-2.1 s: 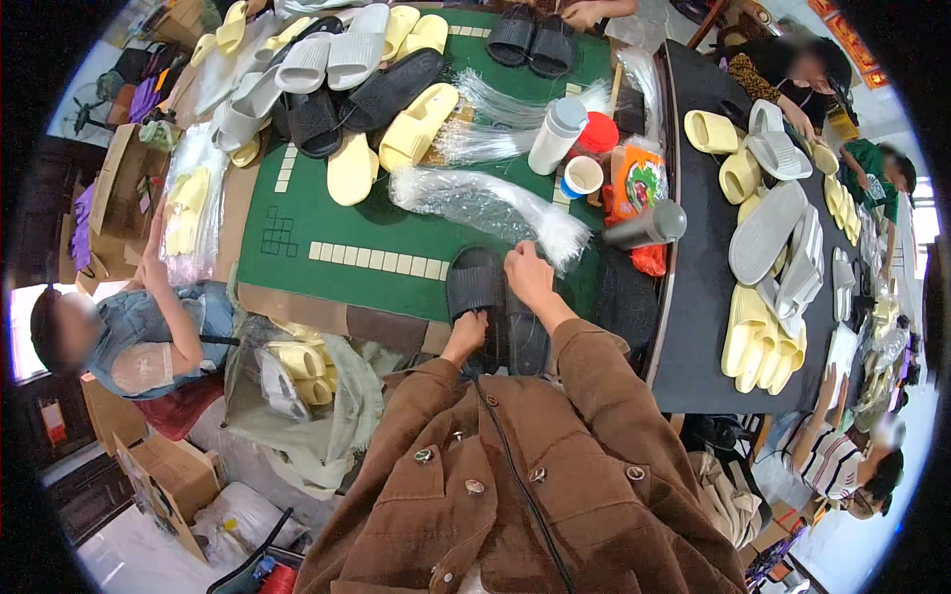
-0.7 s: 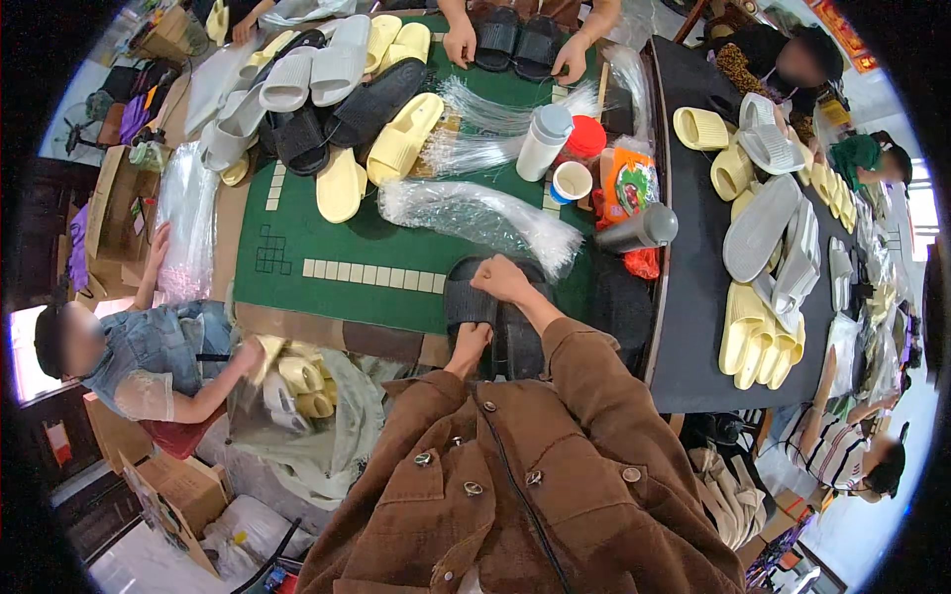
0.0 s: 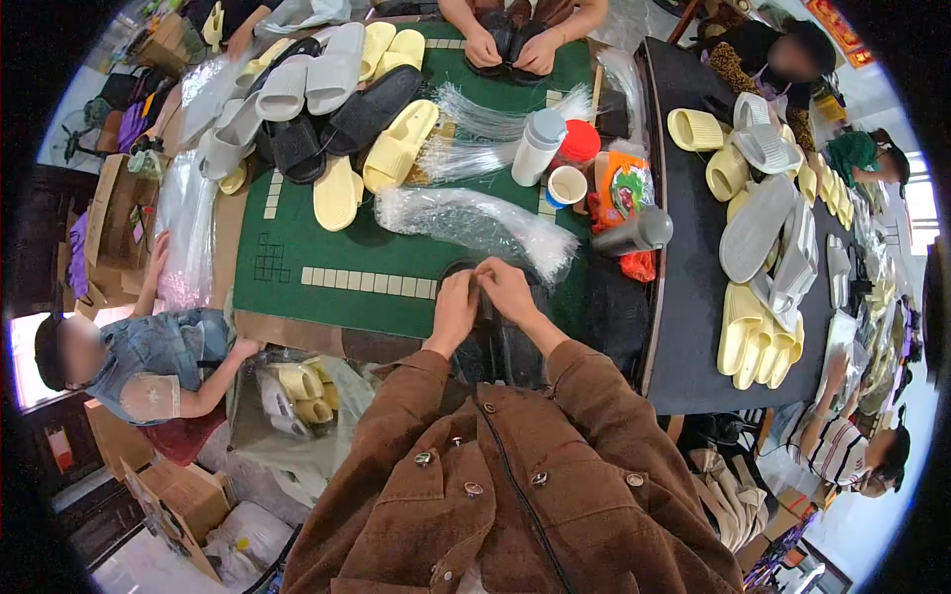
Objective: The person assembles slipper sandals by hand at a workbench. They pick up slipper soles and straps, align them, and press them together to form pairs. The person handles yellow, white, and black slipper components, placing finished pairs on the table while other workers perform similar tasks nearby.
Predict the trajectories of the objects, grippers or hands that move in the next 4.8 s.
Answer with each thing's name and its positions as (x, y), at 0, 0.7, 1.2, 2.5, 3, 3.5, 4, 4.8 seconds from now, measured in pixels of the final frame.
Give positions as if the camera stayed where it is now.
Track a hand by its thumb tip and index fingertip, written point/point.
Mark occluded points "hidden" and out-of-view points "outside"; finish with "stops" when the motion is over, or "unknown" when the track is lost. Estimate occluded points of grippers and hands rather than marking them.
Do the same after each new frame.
black slipper: (465, 315) (472, 319) (477, 316) (548, 304) (477, 298) (319, 291) (307, 300) (307, 300)
black slipper: (514, 330) (520, 327) (520, 327) (565, 322) (526, 312) (369, 297) (349, 296) (349, 296)
yellow slipper: (737, 327) (737, 327) (737, 327) (731, 329) (680, 357) (658, 368) (503, 310) (453, 315)
yellow slipper: (752, 350) (752, 350) (752, 350) (763, 346) (716, 364) (693, 375) (561, 302) (510, 327)
left hand: (476, 287)/(472, 275) (492, 296)/(489, 293) (495, 305)/(492, 299) (502, 339)/(521, 307) (454, 315)/(469, 282) (324, 300)/(331, 260) (403, 333)/(401, 306) (447, 316)/(440, 285)
right hand: (485, 276)/(483, 270) (507, 293)/(507, 291) (520, 289)/(512, 281) (749, 321)/(750, 334) (702, 364)/(708, 366) (678, 375)/(685, 375) (531, 311)/(545, 312) (548, 340)/(545, 330)

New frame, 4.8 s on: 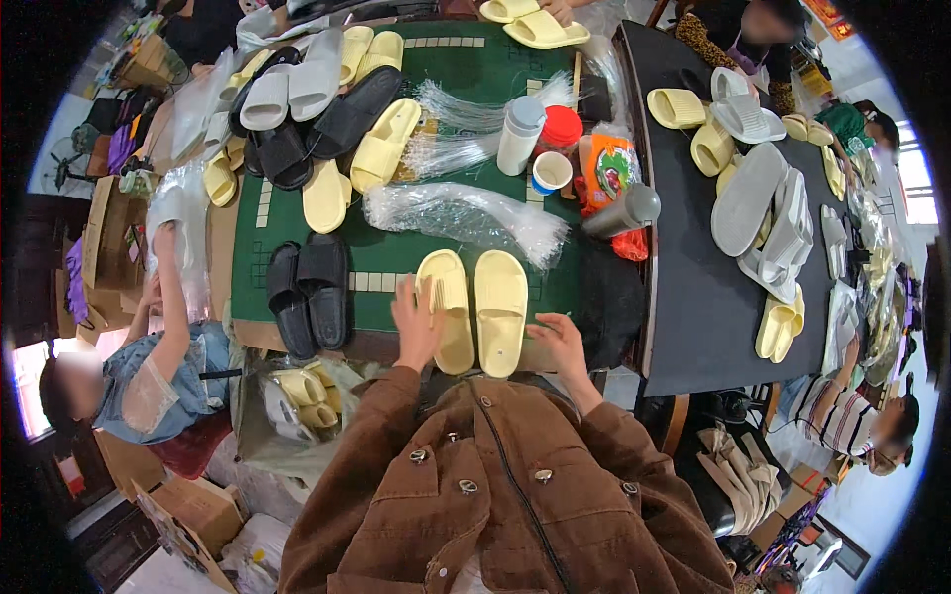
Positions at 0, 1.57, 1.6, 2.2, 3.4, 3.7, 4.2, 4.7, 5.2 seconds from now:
left hand: (440, 310)/(431, 280) (428, 305)/(430, 294) (433, 314)/(433, 304) (453, 337)/(452, 339) (470, 312)/(469, 315) (468, 312)/(469, 312) (473, 313)/(475, 320) (476, 315)/(479, 322) (431, 310)/(433, 308)
right hand: (543, 327)/(539, 316) (543, 344)/(535, 344) (543, 343)/(535, 343) (510, 348)/(510, 325) (494, 359)/(499, 326) (512, 298)/(508, 288) (466, 264)/(467, 260) (468, 266)/(472, 266) (479, 267)/(478, 268)

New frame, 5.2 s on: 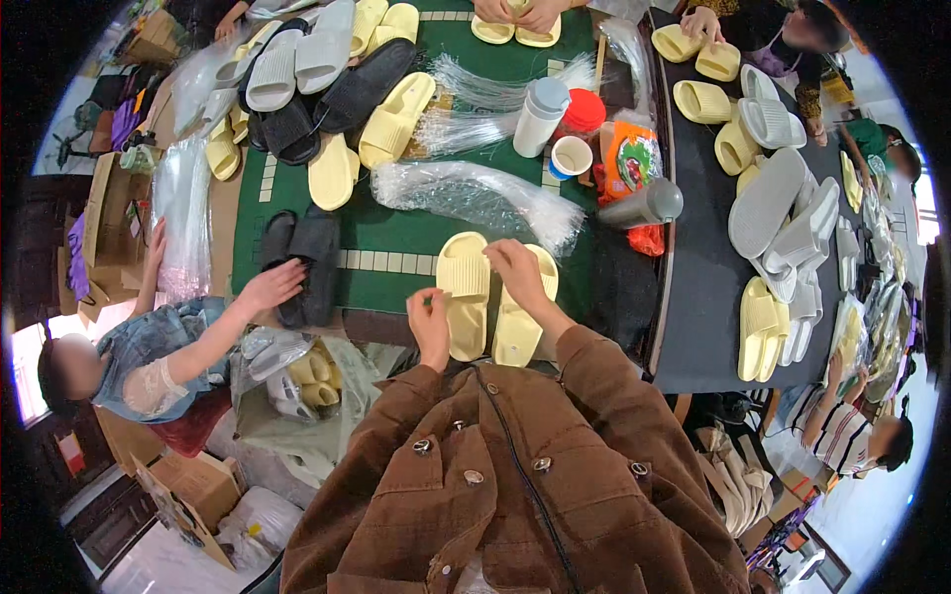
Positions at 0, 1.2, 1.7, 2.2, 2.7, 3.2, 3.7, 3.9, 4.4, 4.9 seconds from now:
yellow slipper: (464, 293) (469, 294) (471, 292) (487, 292) (482, 291) (445, 281) (291, 285) (290, 285) (298, 294) (298, 294)
yellow slipper: (523, 306) (520, 305) (520, 304) (527, 305) (522, 304) (493, 298) (336, 285) stops
yellow slipper: (755, 327) (755, 327) (755, 327) (762, 327) (743, 321) (681, 344) (642, 351) (565, 338) (436, 292) (437, 290)
yellow slipper: (774, 339) (774, 339) (774, 339) (778, 344) (764, 331) (713, 352) (686, 344) (615, 302) (492, 296) (492, 298)
left hand: (439, 293)/(441, 291) (485, 275)/(484, 271) (485, 279)/(487, 272) (497, 297)/(507, 269) (485, 309)/(517, 289) (456, 297)/(479, 267) (310, 287)/(308, 255) (319, 283)/(310, 248) (451, 298)/(442, 267) (469, 308)/(479, 274)
right hand: (490, 252)/(489, 252) (509, 269)/(506, 265) (511, 269)/(508, 266) (751, 343)/(754, 341) (754, 319)/(756, 328) (694, 349)/(701, 346) (660, 358)/(670, 349) (590, 332)/(604, 316) (475, 317)/(478, 309) (784, 270)/(798, 259)

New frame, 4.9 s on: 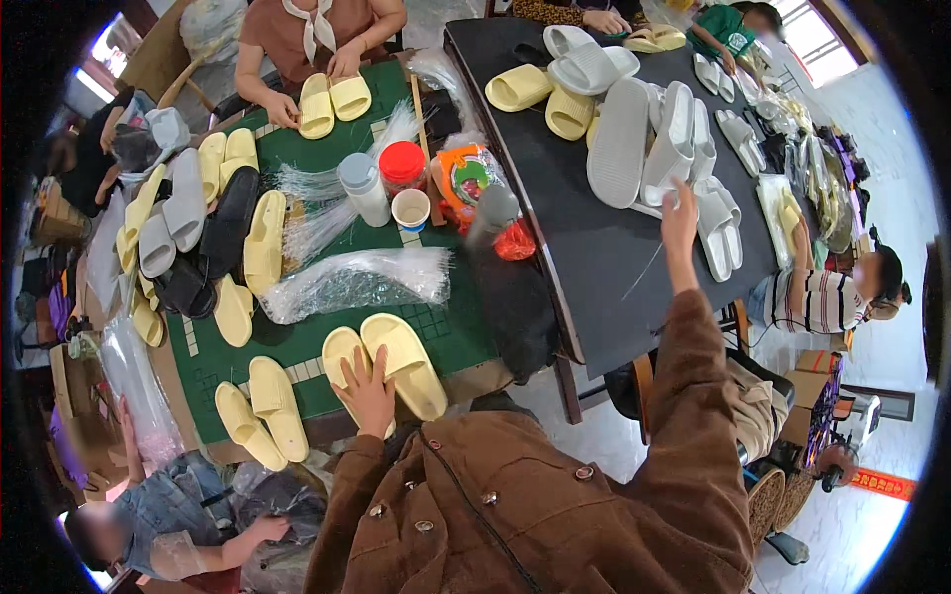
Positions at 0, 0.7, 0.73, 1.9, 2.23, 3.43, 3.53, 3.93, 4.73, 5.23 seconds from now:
white slipper: (670, 143) (625, 268) (619, 280) (599, 293) (599, 293) (599, 293) (599, 293) (599, 293) (599, 293) (595, 286)
white slipper: (676, 186) (606, 221) (600, 231) (590, 224) (595, 234) (606, 256) (613, 250) (594, 312) (591, 346) (580, 341)
right hand: (667, 196)/(676, 178) (634, 315)/(640, 308) (633, 323)/(637, 317) (614, 230)/(652, 210) (633, 240)/(645, 232) (651, 299)/(651, 285) (662, 317)/(662, 303) (653, 361)/(647, 352) (646, 370)/(641, 354) (640, 335)/(647, 298)

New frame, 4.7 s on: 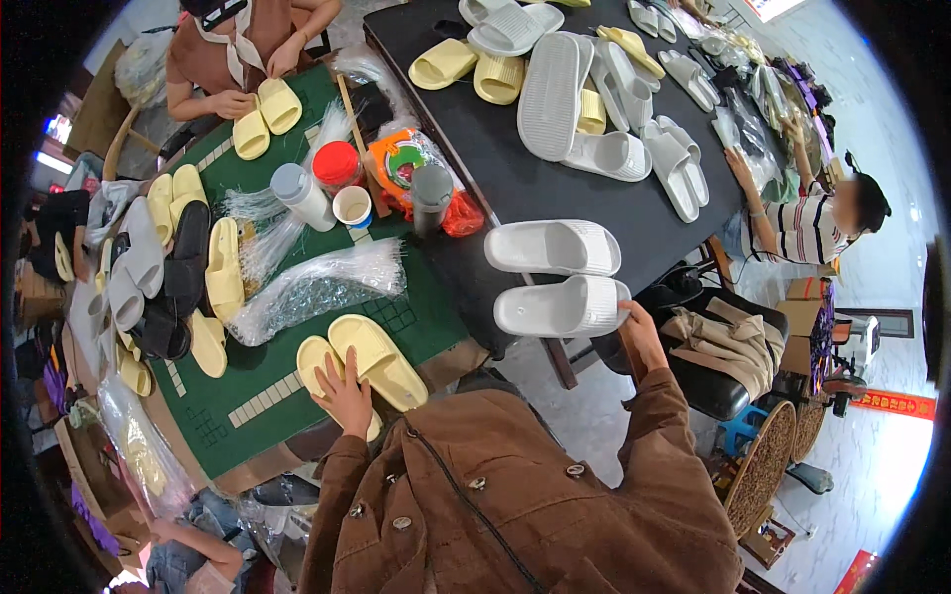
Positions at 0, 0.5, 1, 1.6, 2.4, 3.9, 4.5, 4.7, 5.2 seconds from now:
yellow slipper: (333, 383) (331, 386) (301, 396) (248, 434) (282, 524) stops
yellow slipper: (377, 361) (376, 363) (338, 375) (276, 408) (297, 519) stops
white slipper: (553, 248) (542, 246) (540, 245) (333, 285) (363, 371) (355, 360) stops
white slipper: (562, 307) (547, 305) (549, 304) (421, 355) (331, 368) (330, 380) stops
right hand: (623, 322)/(615, 307) (609, 287)/(608, 249) (608, 288)/(607, 270) (514, 262)/(503, 249) (395, 319)/(395, 303) (417, 279)/(413, 277) (419, 273)/(416, 269) (423, 282)/(420, 273) (421, 327)/(418, 309)

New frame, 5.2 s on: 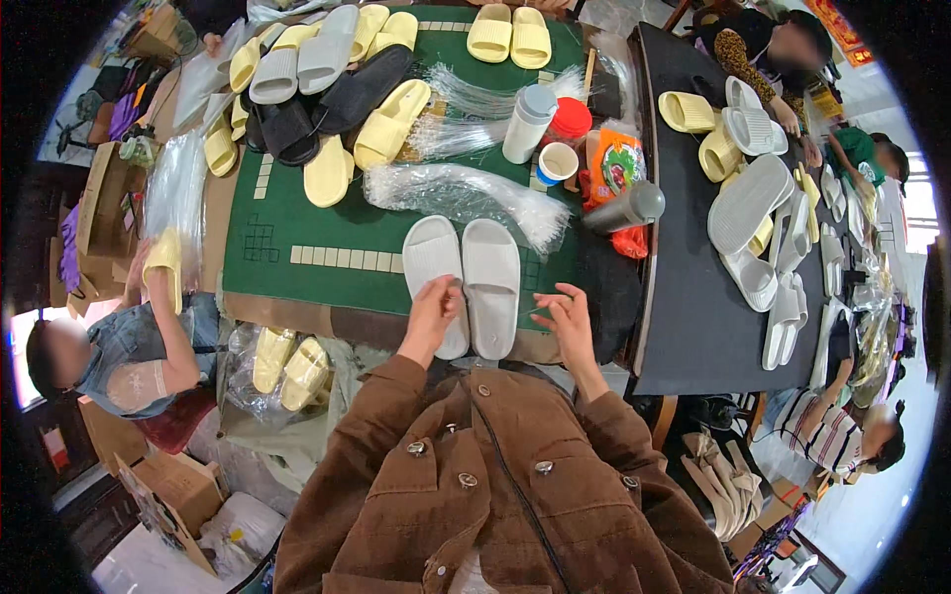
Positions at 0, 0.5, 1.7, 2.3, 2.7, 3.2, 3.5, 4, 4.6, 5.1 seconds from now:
left hand: (440, 278)/(455, 279) (468, 308)/(476, 321) (434, 315)/(436, 305) (480, 323)/(441, 289) (471, 299)/(443, 282) (468, 294)/(452, 282) (472, 308)/(461, 301) (471, 315)/(461, 307) (469, 318)/(461, 308) (455, 297)/(454, 277)
right hand: (552, 301)/(557, 285) (501, 288)/(488, 279) (486, 311)/(483, 290) (484, 299)/(482, 286) (481, 305)/(482, 286) (500, 294)/(495, 289) (491, 246)/(495, 247) (479, 240)/(483, 244) (472, 237)/(471, 239) (479, 275)/(477, 271)

